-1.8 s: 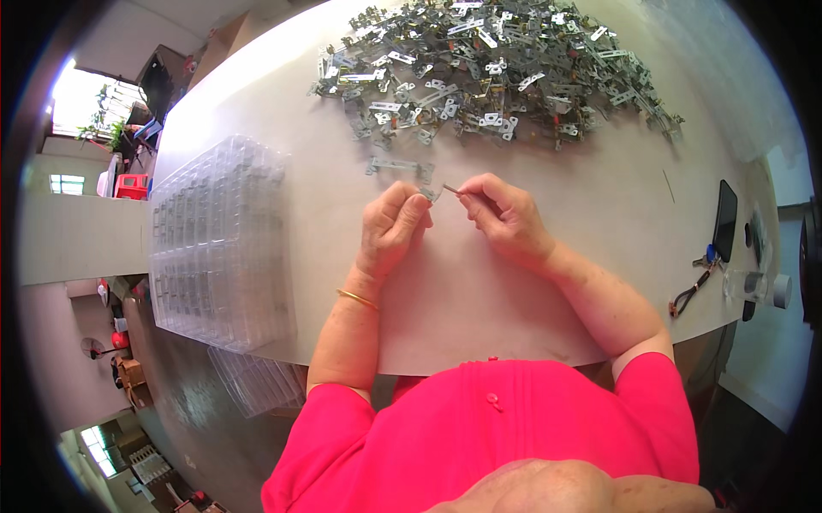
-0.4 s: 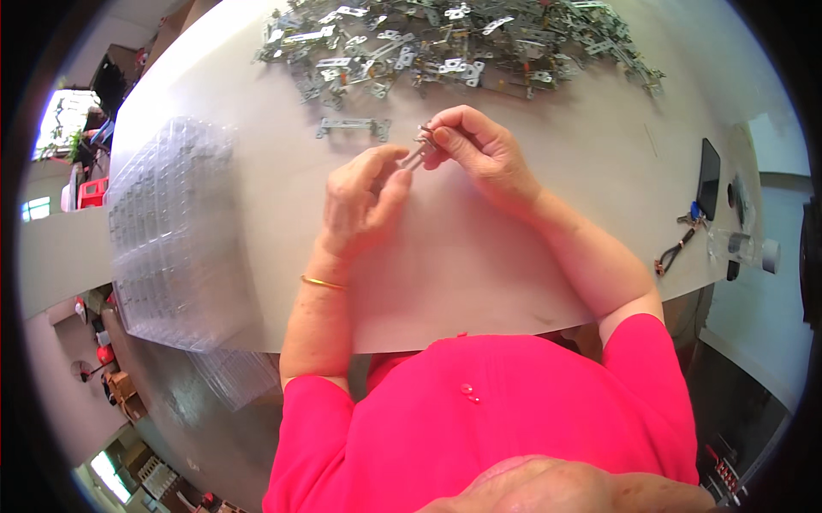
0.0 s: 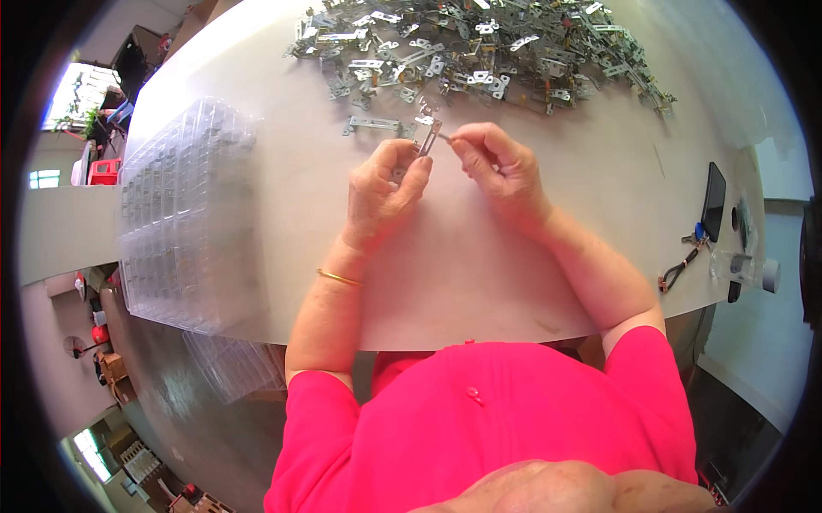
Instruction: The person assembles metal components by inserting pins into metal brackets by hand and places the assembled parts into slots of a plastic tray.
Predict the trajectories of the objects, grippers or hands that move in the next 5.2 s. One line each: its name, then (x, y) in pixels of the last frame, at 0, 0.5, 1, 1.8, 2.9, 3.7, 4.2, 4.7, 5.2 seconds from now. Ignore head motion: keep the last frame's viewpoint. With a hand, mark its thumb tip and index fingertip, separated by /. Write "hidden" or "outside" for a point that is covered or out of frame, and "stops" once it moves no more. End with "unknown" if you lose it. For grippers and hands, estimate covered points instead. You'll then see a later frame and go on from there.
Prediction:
thin metal pin: (444, 137) (446, 133) (433, 156) (442, 151) (442, 150) (440, 138) (450, 125) (412, 130) (412, 129)
stamped silver metal bracket: (426, 136) (428, 133) (428, 140) (386, 184) (174, 153) hidden hidden hidden hidden
stamped silver metal bracket: (376, 124) (376, 124) (376, 124) (376, 124) (376, 124) (384, 125) (418, 123) (402, 132) (397, 132)
left hand: (425, 162)/(420, 154) (428, 159)/(417, 145) (422, 159)/(412, 150) (384, 203)/(368, 201) (180, 159)/(176, 172) (370, 126)/(372, 111) (412, 130)/(421, 141) (396, 138)/(402, 146) (389, 139)/(392, 145)
right hand: (458, 150)/(456, 146) (457, 151)/(458, 146) (446, 162)/(447, 159) (453, 158)/(451, 160) (452, 157)/(450, 159) (451, 146)/(448, 152) (461, 137)/(453, 140) (423, 139)/(418, 135) (424, 139)/(420, 137)

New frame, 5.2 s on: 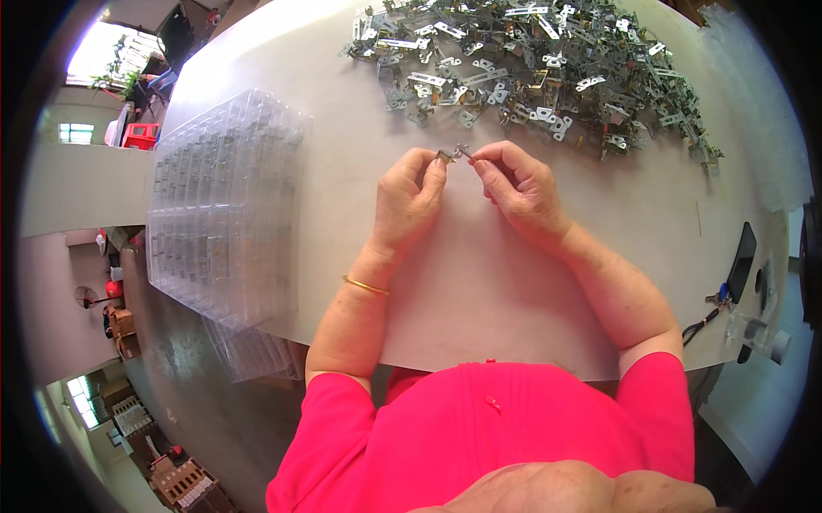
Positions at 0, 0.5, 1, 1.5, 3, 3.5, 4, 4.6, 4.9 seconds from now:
thin metal pin: (467, 155) (464, 154) (493, 140) (469, 154) hidden (506, 133) (476, 150) (467, 161) (462, 160)
stamped silver metal bracket: (452, 155) (458, 162) (470, 174) (448, 153) (461, 172) (457, 151) (435, 167) (446, 157) (461, 169)
left hand: (442, 161)/(444, 166) (447, 167)/(447, 163) (463, 176)/(460, 172) (436, 158)/(446, 166) (450, 174)/(453, 176) (424, 163)/(445, 127) (427, 152)/(448, 150) (443, 164)/(449, 159) (458, 173)/(460, 167)
right hand: (478, 168)/(474, 164) (475, 171)/(473, 154) (494, 155)/(495, 152) (478, 167)/(477, 165) (476, 184)/(475, 176) (511, 142)/(501, 140) (486, 162)/(479, 158) (478, 172)/(474, 160) (475, 179)/(473, 161)

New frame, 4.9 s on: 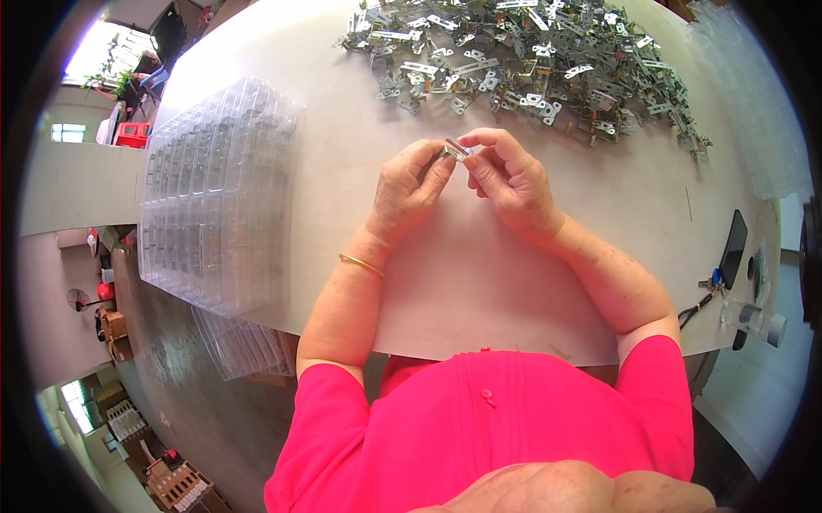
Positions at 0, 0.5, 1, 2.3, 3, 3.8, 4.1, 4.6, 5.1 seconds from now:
thin metal pin: (455, 145) (480, 125) (459, 139) (460, 144) (456, 142) hidden hidden (464, 130) (456, 171)
stamped silver metal bracket: (453, 154) (446, 149) (438, 145) (449, 162) (443, 144) (445, 134) (443, 148) (437, 173) (439, 202)
left hand: (451, 158)/(452, 153) (442, 152)/(455, 157) (431, 146)/(447, 151) (457, 166)/(453, 158) (448, 155)/(442, 125) (442, 140)/(440, 112) (447, 161)/(453, 142) (430, 191)/(416, 173) (428, 222)/(415, 216)
right hand: (467, 163)/(465, 146) (483, 144)/(483, 138) (469, 153)/(468, 150) (473, 150)/(467, 146) (473, 153)/(471, 147) (490, 124)/(482, 116) (498, 123)/(487, 111) (480, 142)/(465, 136) (466, 181)/(458, 177)

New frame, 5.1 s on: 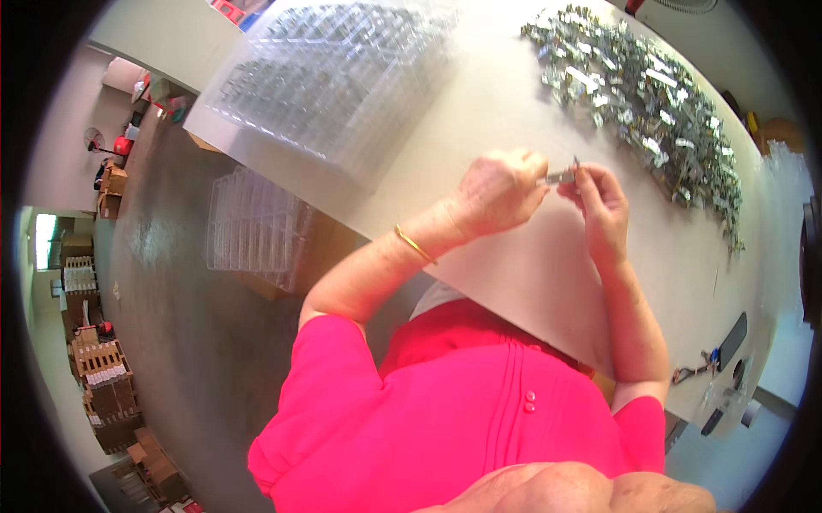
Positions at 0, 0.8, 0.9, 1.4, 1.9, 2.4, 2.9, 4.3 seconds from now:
thin metal pin: (577, 163) (571, 177) (570, 179) (565, 181) (551, 179) (545, 176) (542, 175) (596, 152)
stamped silver metal bracket: (556, 178) (344, 62) (337, 68) (341, 87) hidden hidden hidden hidden
stamped silver metal bracket: (582, 77) (582, 77) (582, 77) (582, 77) (582, 77) (582, 77) (564, 76) (574, 140)
left hand: (544, 188)/(535, 178) (336, 87)/(327, 82) (329, 89)/(320, 87) (345, 104)/(337, 107) (370, 92)/(360, 91) (562, 74)/(560, 73) (557, 71)/(570, 75) (560, 142)/(564, 148)
right hand: (583, 174)/(574, 169) (578, 187)/(574, 180) (577, 189)/(573, 182) (571, 191)/(568, 183) (561, 190)/(559, 182) (554, 186)/(551, 184) (549, 187)/(548, 184) (599, 166)/(590, 165)

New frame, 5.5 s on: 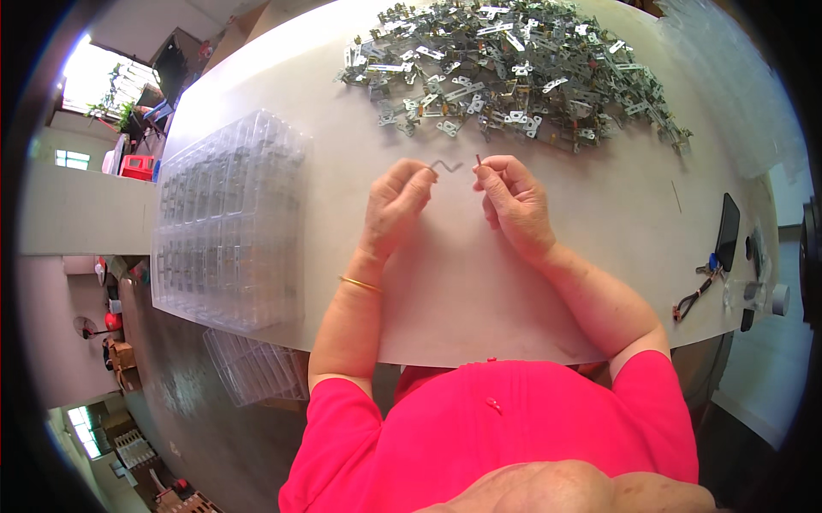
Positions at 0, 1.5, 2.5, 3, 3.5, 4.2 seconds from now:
thin metal pin: (479, 160) (460, 175) (458, 181) (478, 164) (465, 171) (455, 178)
stamped silver metal bracket: (443, 167) (452, 184) (434, 198) (449, 173) (428, 179) (439, 177)
left hand: (431, 175)/(435, 183) (437, 188)/(434, 196) (422, 172)/(445, 196) (432, 178)/(442, 151) (417, 166)/(433, 183) (434, 176)/(435, 194)
right hand: (480, 172)/(477, 172) (472, 187)/(458, 180) (467, 197)/(466, 191) (486, 171)/(476, 170) (476, 179)/(467, 182) (467, 190)/(460, 187)

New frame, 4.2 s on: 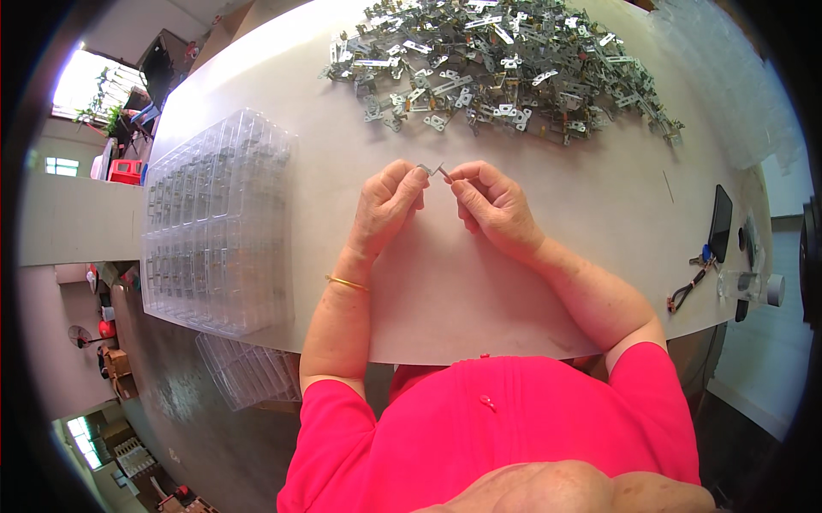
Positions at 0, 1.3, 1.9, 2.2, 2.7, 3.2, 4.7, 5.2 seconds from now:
thin metal pin: (444, 173) (445, 168) (444, 170) (448, 168) (454, 164) (461, 160) (447, 179) (455, 173)
stamped silver metal bracket: (428, 172) (426, 171) (444, 182) (450, 197) (444, 174) (455, 176) (442, 164) (442, 164)
left hand: (423, 172)/(424, 189) (409, 162)/(419, 185) (434, 183)/(432, 199) (446, 201)/(438, 208) (443, 189)/(433, 187) (439, 195)/(440, 188) (433, 177)/(429, 174) (433, 176)/(426, 170)
right hand: (456, 185)/(449, 182) (457, 183)/(451, 181) (464, 177)/(452, 173) (459, 183)/(449, 185) (463, 177)/(456, 174) (476, 163)/(466, 162) (460, 187)/(460, 183) (467, 182)/(464, 180)

